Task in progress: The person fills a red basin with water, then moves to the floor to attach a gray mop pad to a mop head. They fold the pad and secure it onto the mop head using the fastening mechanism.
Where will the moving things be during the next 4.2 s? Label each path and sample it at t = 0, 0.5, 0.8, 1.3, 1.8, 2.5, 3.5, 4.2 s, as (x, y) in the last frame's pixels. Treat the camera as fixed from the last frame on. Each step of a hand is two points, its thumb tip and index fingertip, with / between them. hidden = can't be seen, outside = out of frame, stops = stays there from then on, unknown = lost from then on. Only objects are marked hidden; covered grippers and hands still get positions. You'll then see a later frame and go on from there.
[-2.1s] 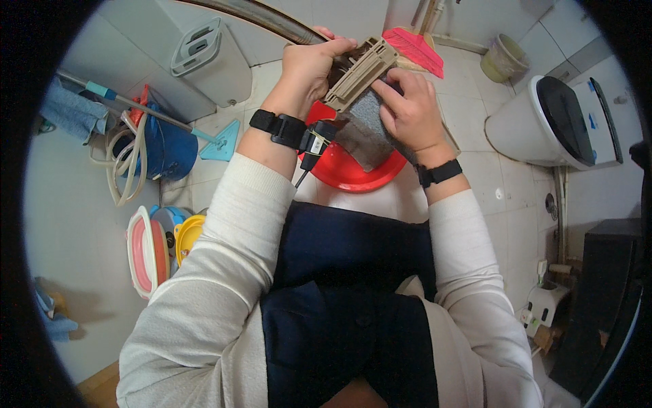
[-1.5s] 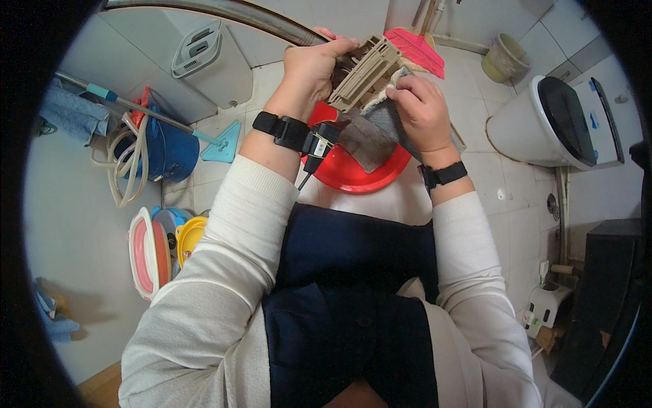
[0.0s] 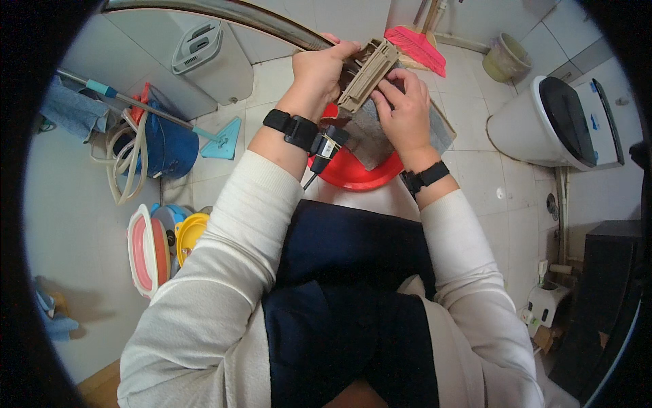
beige flat mop with metal handle: (367, 74) (353, 65) (350, 63) (350, 60) (325, 53) (339, 58) (348, 66) (370, 74)
gray mop pad: (432, 122) (387, 90) (420, 90) (425, 97) (403, 81) (412, 95) (413, 99) (400, 117)
left hand: (357, 44)/(341, 42) (335, 33)/(316, 32) (332, 32)/(312, 33) (328, 33)/(312, 36) (306, 33)/(288, 36) (323, 36)/(307, 37) (334, 43)/(319, 43) (355, 46)/(338, 44)
right hand: (375, 95)/(378, 84) (377, 101)/(387, 74) (388, 96)/(390, 71) (371, 102)/(365, 74) (471, 103)/(479, 112) (467, 124)/(467, 128) (467, 107)/(483, 99) (396, 98)/(405, 85)

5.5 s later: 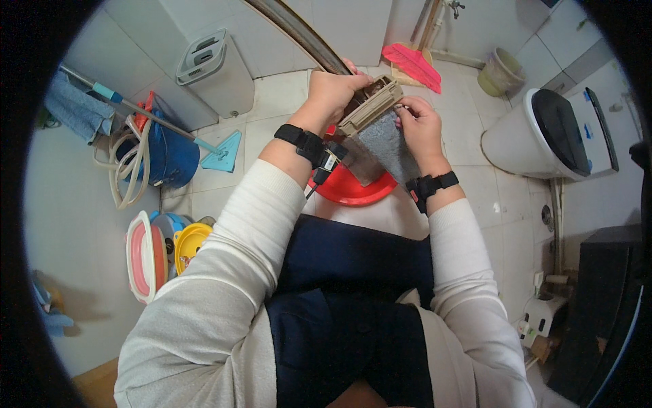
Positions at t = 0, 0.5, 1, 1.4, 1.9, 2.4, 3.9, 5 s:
beige flat mop with metal handle: (370, 107) (363, 108) (359, 114) (357, 101) (372, 88) (372, 68) (352, 52) (361, 61)
gray mop pad: (389, 146) (383, 149) (375, 169) (382, 162) (385, 157) (390, 130) (373, 136) (373, 136)
left hand: (370, 78)/(356, 70) (363, 81)/(350, 73) (368, 85)/(355, 76) (363, 69)/(351, 66) (366, 99)/(337, 49) (381, 82)/(355, 55) (362, 62)/(329, 46) (370, 75)/(341, 51)
right hand: (399, 108)/(395, 104) (389, 107)/(388, 105) (382, 121)/(383, 114) (381, 116)/(384, 108) (393, 107)/(397, 100) (404, 92)/(408, 87) (383, 113)/(389, 101) (404, 93)/(403, 87)

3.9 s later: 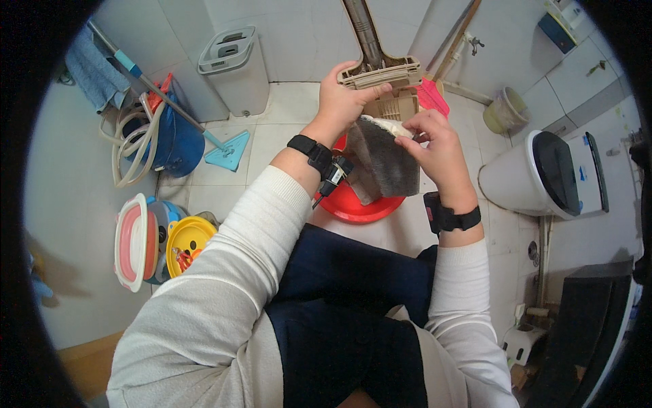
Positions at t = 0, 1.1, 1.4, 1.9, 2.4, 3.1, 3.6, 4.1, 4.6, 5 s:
beige flat mop with metal handle: (381, 75) (388, 85) (394, 92) (396, 96) (394, 102) (391, 103) (390, 96) (395, 91) (364, 62) (349, 55)
gray mop pad: (389, 158) (387, 158) (390, 163) (389, 169) (391, 177) (392, 180) (393, 175) (408, 178) (487, 182) (510, 190)
left hand: (389, 87)/(360, 66) (394, 100)/(370, 73) (400, 106)/(378, 79) (402, 111)/(380, 84) (401, 114)/(381, 93) (395, 112)/(384, 94) (395, 106)/(374, 87) (401, 97)/(377, 81) (374, 71)/(341, 56) (359, 63)/(327, 53)
right hand: (402, 138)/(409, 128) (423, 122)/(422, 116) (421, 121)/(422, 115) (421, 121)/(424, 119) (415, 122)/(416, 121) (417, 125)/(420, 123) (412, 135)/(424, 134) (420, 154)/(427, 147) (525, 183)/(525, 177) (541, 202)/(540, 193)

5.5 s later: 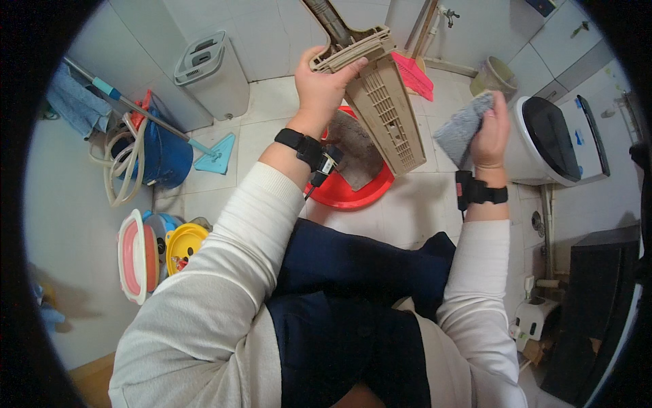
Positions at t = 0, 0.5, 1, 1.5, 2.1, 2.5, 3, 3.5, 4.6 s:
beige flat mop with metal handle: (352, 51) (376, 64) (388, 77) (390, 82) (387, 80) (387, 78) (386, 84) (378, 79) (369, 78)
gray mop pad: (464, 130) (406, 117) (402, 124) (402, 127) (399, 128) (400, 124) (402, 135) (393, 115) (400, 92)
left hand: (364, 63)/(331, 49) (384, 78)/(352, 59) (397, 94)/(367, 70) (401, 98)/(371, 74) (397, 95)/(364, 72) (396, 89)/(365, 72) (395, 95)/(364, 78) (391, 92)/(356, 73) (380, 87)/(345, 79)
right hand: (488, 110)/(480, 95) (428, 98)/(423, 92) (419, 94)/(419, 92) (417, 91)/(415, 90) (417, 96)/(418, 98) (415, 101)/(413, 87) (410, 111)/(404, 101) (391, 118)/(404, 99) (397, 107)/(393, 100)

